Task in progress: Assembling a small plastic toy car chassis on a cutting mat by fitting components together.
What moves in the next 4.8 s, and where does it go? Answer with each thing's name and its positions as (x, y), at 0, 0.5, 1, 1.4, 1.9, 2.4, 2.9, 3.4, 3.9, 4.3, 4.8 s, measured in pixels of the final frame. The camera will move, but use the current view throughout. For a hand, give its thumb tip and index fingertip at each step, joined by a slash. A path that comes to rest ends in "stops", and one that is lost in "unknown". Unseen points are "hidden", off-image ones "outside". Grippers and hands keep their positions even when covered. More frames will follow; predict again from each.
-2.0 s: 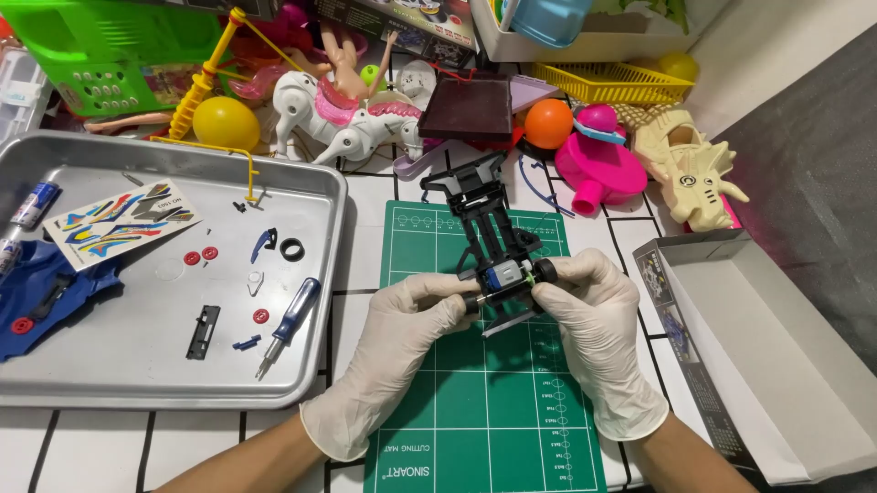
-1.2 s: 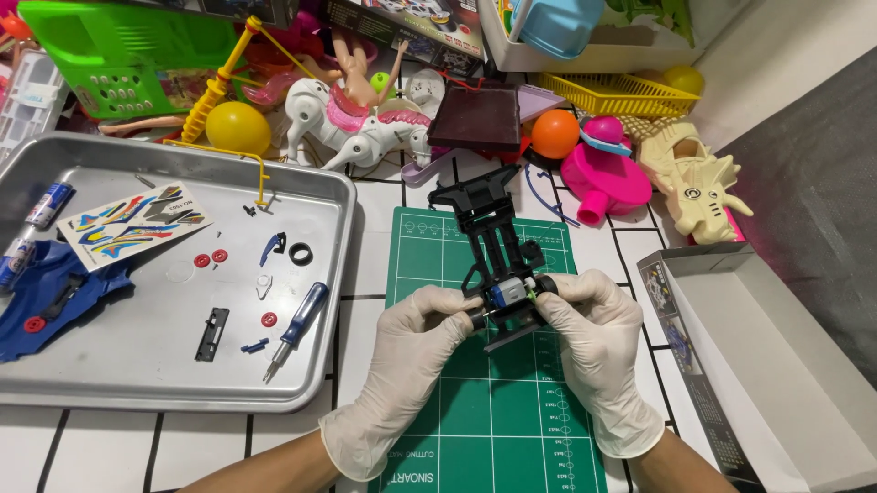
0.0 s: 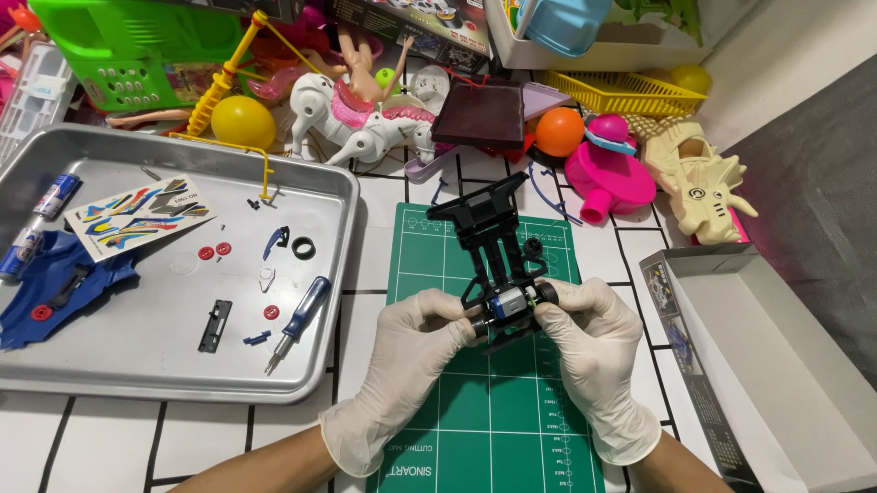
black toy car chassis with motor: (497, 264) (498, 267) (498, 241) (500, 238) (502, 241) (501, 243) (500, 244) (500, 243) (501, 243) (507, 245) (507, 246)
left hand: (480, 326)/(469, 325) (481, 327)/(470, 325) (467, 300)/(471, 274) (468, 299)/(468, 267) (470, 301)/(472, 271) (479, 311)/(469, 267) (480, 309)/(468, 267) (480, 311)/(467, 267) (480, 309)/(466, 266) (483, 315)/(472, 270) (487, 319)/(477, 272)
right hand: (542, 308)/(552, 302) (540, 309)/(549, 301) (561, 283)/(560, 275) (560, 279)/(558, 263) (542, 296)/(544, 264) (542, 296)/(541, 267) (536, 304)/(536, 271) (539, 306)/(542, 271) (533, 310)/(561, 262) (529, 314)/(552, 244) (528, 310)/(542, 230)

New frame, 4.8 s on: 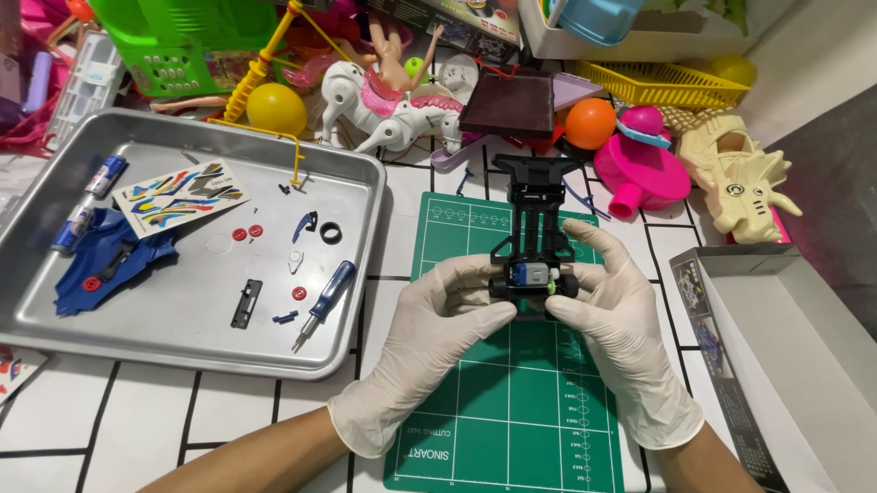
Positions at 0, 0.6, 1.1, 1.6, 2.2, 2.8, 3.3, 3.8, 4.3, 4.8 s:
black toy car chassis with motor: (533, 240) (549, 225) (552, 226) (560, 231) (542, 236) (535, 242) stops
black rubber tire: (330, 233) (333, 239) (409, 259) (493, 280) (504, 289) stops
left hand: (510, 312)/(502, 264) (324, 235)/(350, 206) (478, 267)/(491, 227) (487, 299)/(497, 260) (495, 305)/(501, 272) (500, 307)/(502, 277) (500, 305)/(500, 279) (498, 305)/(501, 278) (498, 308)/(500, 279) (496, 303)/(494, 270)
right hand: (552, 305)/(569, 225) (569, 281)/(582, 228) (576, 276)/(592, 224) (594, 291)/(611, 257) (579, 289)/(592, 265) (574, 291)/(591, 271) (572, 296)/(589, 275) (571, 293)/(588, 277) (568, 297)/(582, 280) (567, 298)/(582, 283)

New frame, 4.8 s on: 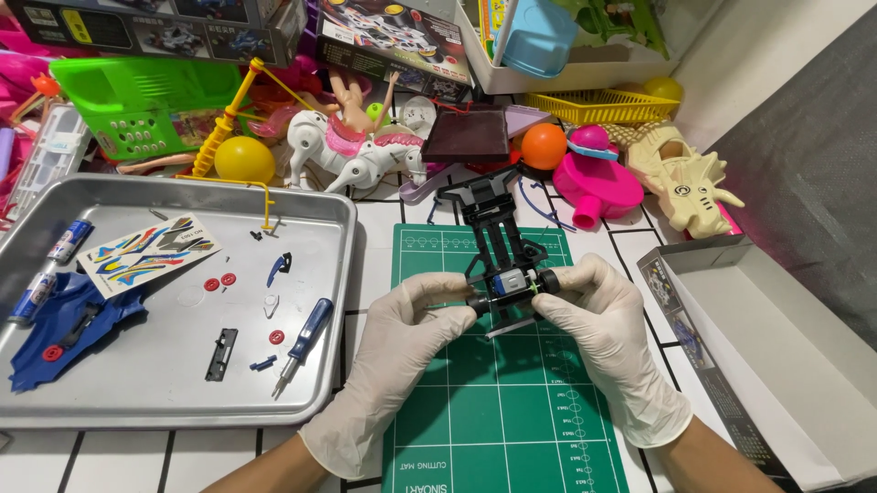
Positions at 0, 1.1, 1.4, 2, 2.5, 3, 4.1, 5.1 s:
black toy car chassis with motor: (500, 255) (502, 252) (504, 251) (498, 253) (498, 257) (501, 263) (481, 262) (479, 282)
black rubber tire: (478, 305) (476, 303) (477, 303) (474, 304) (474, 309) (470, 308) (457, 294) (455, 305)
right hand: (539, 301)/(551, 286) (539, 303)/(555, 290) (538, 305)/(555, 291) (536, 307)/(555, 296) (532, 312)/(548, 299) (525, 316)/(543, 307) (522, 304)/(520, 278) (512, 315)/(510, 299)

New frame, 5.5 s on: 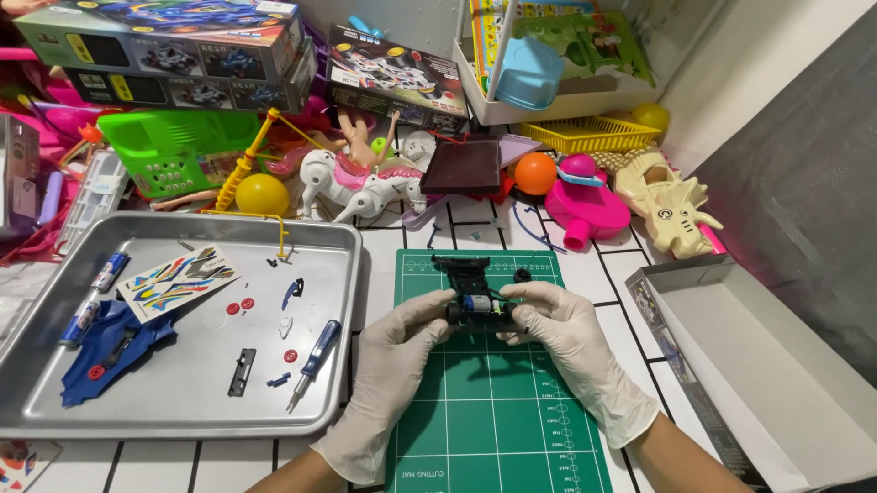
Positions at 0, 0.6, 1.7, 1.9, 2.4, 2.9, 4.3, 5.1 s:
black toy car chassis with motor: (473, 292) (481, 311) (473, 292) (474, 288) (470, 294) (471, 297) stops
black rubber tire: (454, 312) (455, 333) (451, 308) (450, 310) (452, 313) (453, 314) stops
left hand: (445, 328)/(449, 293) (454, 343)/(454, 314) (450, 321)/(448, 288) (449, 320)/(453, 290) (454, 325)/(452, 296) (456, 323)/(454, 302) (459, 325)/(456, 306) (461, 332)/(460, 313)
right hand: (513, 311)/(503, 290) (519, 336)/(509, 321) (502, 317)/(498, 296) (497, 322)/(494, 297) (500, 324)/(495, 297) (499, 329)/(497, 298) (499, 325)/(497, 301) (498, 328)/(497, 305)

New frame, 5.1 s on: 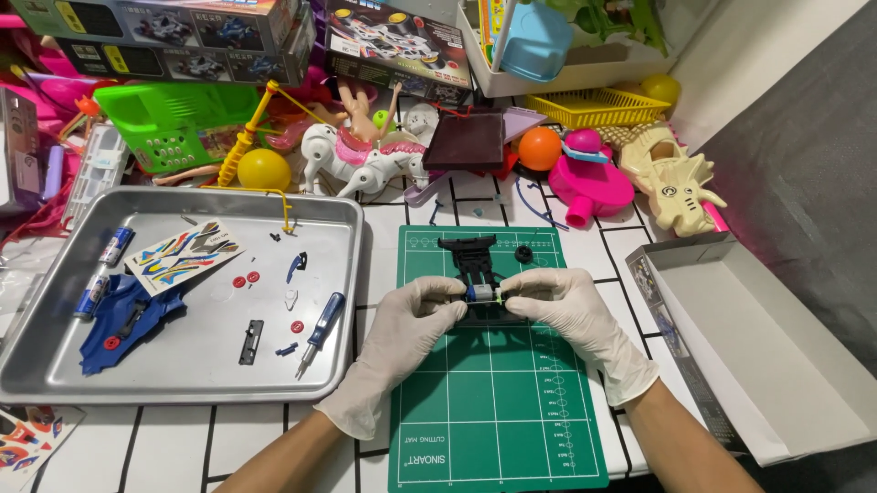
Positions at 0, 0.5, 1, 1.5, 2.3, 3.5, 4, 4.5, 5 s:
tiny metal piece: hidden hidden hidden hidden hidden hidden (472, 251) (471, 262) (477, 273)
left hand: (464, 309)/(463, 290) (466, 308)/(465, 285) (459, 296)/(457, 269) (452, 292)/(441, 260) (460, 313)/(466, 287) (385, 282)/(389, 264) (463, 257)/(467, 255) (453, 278)/(466, 258) (473, 280)/(475, 259)
right hand: (500, 305)/(500, 283) (502, 304)/(500, 281) (505, 304)/(504, 276) (504, 305)/(502, 276) (508, 291)/(506, 277) (510, 288)/(503, 277) (475, 257)/(466, 242) (473, 269)/(469, 256) (480, 275)/(475, 263)

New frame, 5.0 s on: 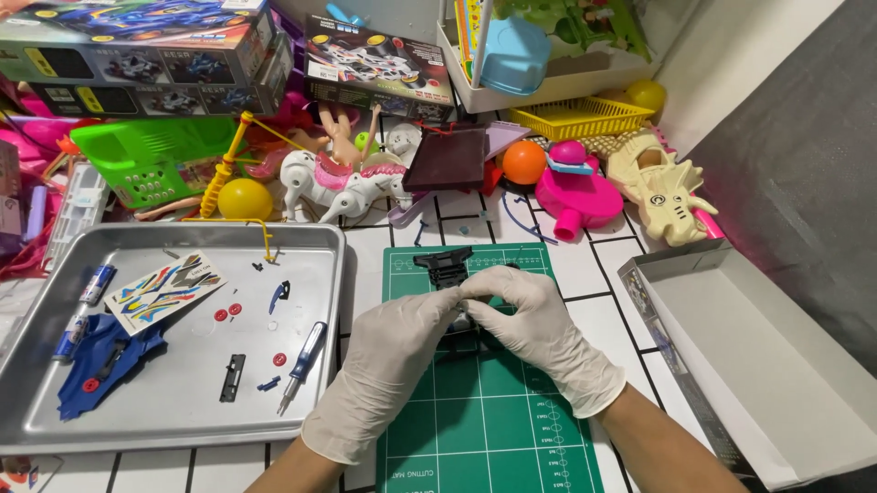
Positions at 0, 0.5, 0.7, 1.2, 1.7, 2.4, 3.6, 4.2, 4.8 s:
black toy car chassis with motor: (454, 296) (454, 296) (457, 304) (449, 311) (463, 318) (472, 325) (467, 331) (463, 334) (460, 338)
left hand: (458, 308)/(458, 286) (437, 307)/(416, 268) (448, 315)/(430, 316) (461, 295)/(458, 296) (476, 332)/(471, 290) (471, 337)/(469, 293) (455, 306)/(469, 302) (448, 300)/(461, 321) (445, 300)/(450, 333)
right hand: (464, 302)/(458, 290) (481, 289)/(478, 289) (482, 295)/(482, 294) (480, 289)/(471, 286) (481, 287)/(473, 288) (483, 282)/(466, 290) (485, 286)/(460, 295) (475, 287)/(462, 304) (474, 294)/(460, 300)

